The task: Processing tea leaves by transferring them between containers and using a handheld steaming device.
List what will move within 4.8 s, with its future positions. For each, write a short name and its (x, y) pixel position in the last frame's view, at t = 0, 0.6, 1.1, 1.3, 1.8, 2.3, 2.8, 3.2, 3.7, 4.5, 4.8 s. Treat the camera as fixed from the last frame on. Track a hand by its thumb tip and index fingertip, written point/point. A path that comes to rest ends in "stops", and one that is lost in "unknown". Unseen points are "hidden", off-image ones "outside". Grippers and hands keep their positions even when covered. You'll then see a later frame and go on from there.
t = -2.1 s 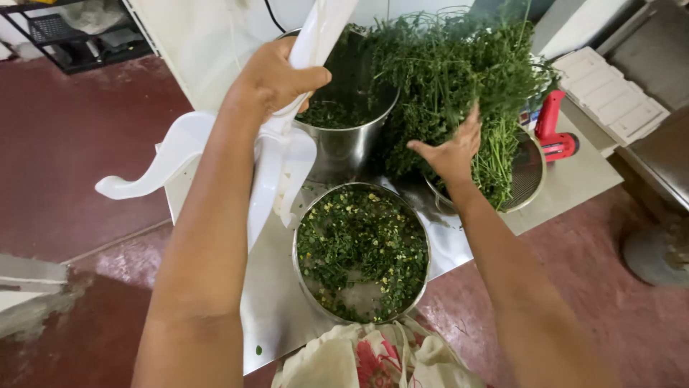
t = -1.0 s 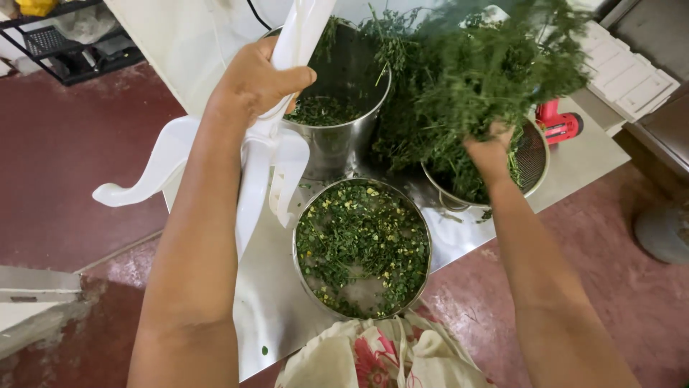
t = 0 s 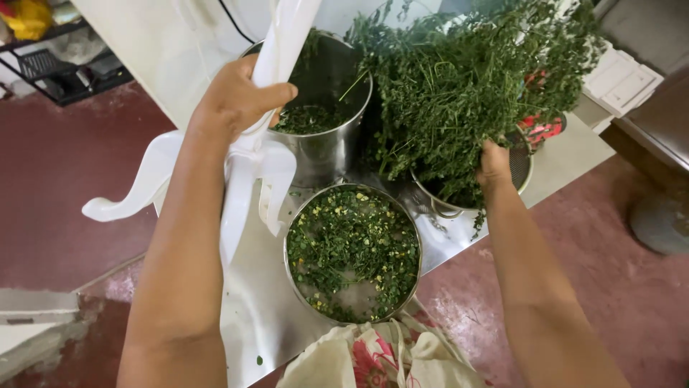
white and blue pedestal fan: (281, 54) (280, 54) (275, 52) (277, 52) (283, 50) (278, 48) (281, 51) (285, 51) (284, 54) (301, 56) (295, 56)
bunch of green leafy stems: (465, 95) (475, 97) (475, 100) (476, 99) (474, 102) (475, 101) (474, 102) (473, 103) (470, 104) (465, 112) (466, 112)
left hand: (291, 94)/(281, 81) (294, 92)/(281, 86) (290, 88)/(278, 80) (292, 87)/(279, 79) (296, 88)/(282, 82) (292, 87)/(279, 79) (295, 88)/(281, 81) (299, 90)/(284, 78) (296, 92)/(286, 82) (304, 99)/(296, 87) (302, 98)/(292, 84)
right hand: (475, 136)/(492, 138) (490, 141)/(488, 134) (497, 141)/(501, 143) (496, 141)/(499, 141) (492, 143)/(492, 139) (492, 143)/(494, 141) (493, 144)/(493, 142) (490, 144)/(490, 143) (488, 143)/(488, 143) (479, 148)/(475, 142) (472, 142)/(470, 137)

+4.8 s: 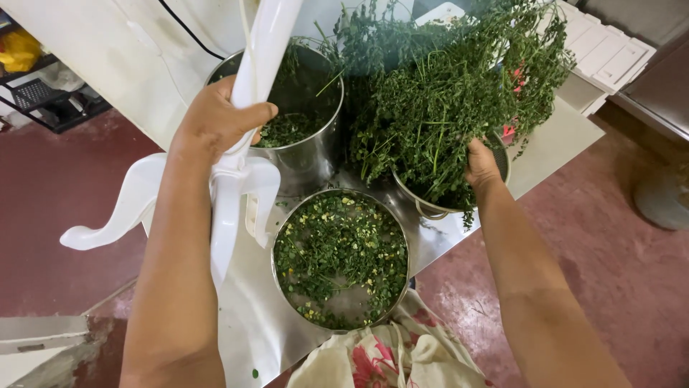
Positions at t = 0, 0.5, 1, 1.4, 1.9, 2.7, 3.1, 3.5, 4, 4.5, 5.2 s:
white and blue pedestal fan: (259, 71) (255, 72) (239, 75) (247, 77) (238, 77) (236, 78) (235, 79) (237, 79) (232, 73) (215, 83) (218, 77)
bunch of green leafy stems: (450, 106) (448, 97) (431, 101) (431, 101) (435, 99) (434, 107) (433, 103) (432, 94) (463, 89) (394, 129) (389, 133)
left hand: (270, 113)/(261, 99) (268, 112)/(259, 95) (255, 117)/(244, 100) (261, 121)/(251, 102) (254, 117)/(244, 104) (254, 114)/(242, 109) (250, 110)/(240, 98) (256, 111)/(243, 97) (250, 111)/(239, 103) (235, 126)/(226, 115) (236, 137)/(225, 128)
right hand: (459, 135)/(457, 131) (455, 140)/(475, 138) (480, 127)/(507, 125) (391, 133)/(427, 61) (422, 120)/(430, 105) (443, 144)/(478, 134) (441, 155)/(472, 127) (435, 155)/(470, 125) (424, 173)/(448, 144) (374, 218)/(386, 185) (451, 152)/(481, 133)

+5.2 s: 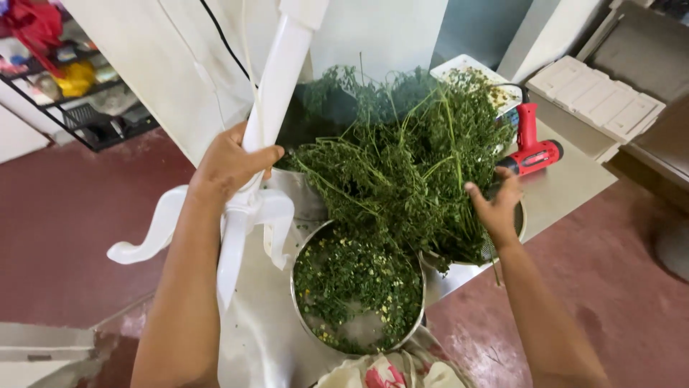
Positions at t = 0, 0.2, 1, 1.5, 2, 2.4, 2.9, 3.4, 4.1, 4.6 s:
white and blue pedestal fan: (270, 108) (266, 105) (189, 106) (184, 110) (178, 109) (167, 114) (152, 118) (188, 136) (188, 144) (145, 173)
bunch of green leafy stems: (409, 164) (409, 164) (412, 163) (406, 165) (404, 168) (412, 165) (425, 163) (426, 164) (420, 161) (423, 166)
left hand: (279, 158)/(269, 150) (276, 157)/(266, 149) (218, 173)/(208, 177) (211, 175)/(199, 176) (212, 176)/(199, 159) (204, 191)/(187, 170) (197, 198)/(174, 167) (220, 211)/(201, 182) (223, 219)/(207, 195) (204, 238)/(187, 216)
right hand: (467, 186)/(496, 170) (456, 190)/(473, 166) (448, 186)/(461, 161) (420, 189)/(455, 144) (419, 196)/(443, 155) (423, 196)/(445, 152) (428, 197)/(446, 151) (432, 198)/(449, 153) (428, 198)/(443, 164) (427, 201)/(441, 169)

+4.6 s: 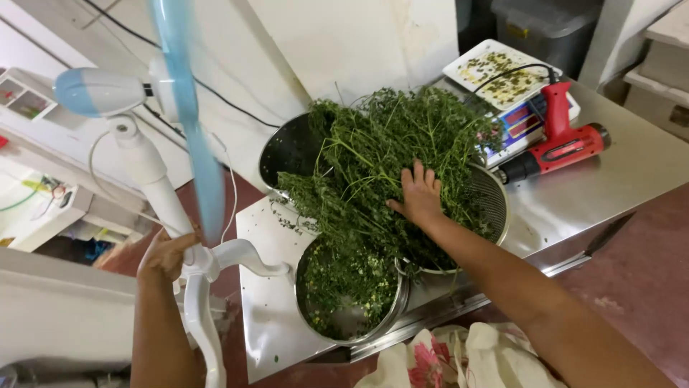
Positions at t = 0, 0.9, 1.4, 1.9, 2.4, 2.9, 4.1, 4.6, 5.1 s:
white and blue pedestal fan: (164, 200) (180, 203) (177, 199) (182, 199) (196, 185) (202, 190) (206, 170) (206, 179) (218, 171)
left hand: (201, 239)/(193, 225) (214, 242)/(205, 229) (213, 241)/(205, 229) (215, 236)/(206, 224) (217, 232)/(210, 216) (222, 235)/(211, 210) (230, 219)/(220, 197) (224, 228)/(209, 202) (232, 216)/(210, 190)
right hand: (389, 205)/(404, 174) (391, 207)/(406, 177) (391, 206)/(405, 174) (363, 205)/(364, 159) (382, 210)/(380, 179) (386, 207)/(383, 175) (385, 205)/(381, 173) (383, 205)/(384, 180) (384, 205)/(386, 176)

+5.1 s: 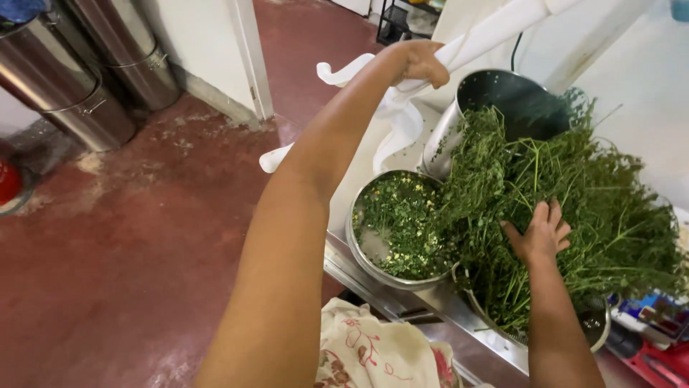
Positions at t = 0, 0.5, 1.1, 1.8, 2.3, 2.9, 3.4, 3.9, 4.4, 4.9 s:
white and blue pedestal fan: (479, 39) (457, 40) (440, 49) (419, 36) (372, 46) (370, 17) (422, 14) (442, 20) (462, 29) (459, 20)
left hand: (438, 84)/(442, 42) (426, 84)/(434, 81) (421, 86)/(432, 75) (402, 80)/(407, 66) (363, 73)/(364, 73) (361, 70)/(364, 65) (399, 72)/(393, 60) (417, 74)/(412, 67) (429, 75)/(422, 62) (431, 70)/(421, 65)
right hand: (503, 222)/(536, 210) (504, 222)/(535, 210) (505, 222)/(535, 209) (504, 223)/(533, 210) (503, 224)/(533, 208) (503, 223)/(531, 209) (504, 223)/(531, 210) (536, 203)/(585, 181) (525, 222)/(562, 195) (525, 220)/(556, 196)

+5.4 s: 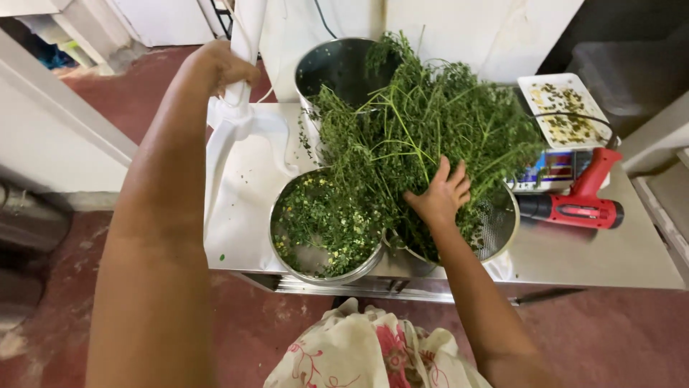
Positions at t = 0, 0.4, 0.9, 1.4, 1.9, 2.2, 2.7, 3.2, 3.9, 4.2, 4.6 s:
white and blue pedestal fan: (248, 28) (258, 38) (250, 41) (256, 42) (256, 43) (250, 36) (238, 33) (241, 31) (249, 33) stops
bunch of green leafy stems: (422, 145) (441, 137) (438, 129) (420, 149) (420, 150) (417, 149) (453, 131) (455, 128) (408, 129) (421, 124) (405, 131)
right hand: (403, 193)/(444, 159) (447, 176)/(470, 157) (436, 171)/(453, 143) (456, 183)/(493, 182) (441, 197)/(488, 193) (452, 197)/(484, 192) (477, 190)/(510, 178) (467, 188)/(493, 176) (424, 201)/(440, 172) (423, 188)/(451, 169) (413, 201)/(423, 172)

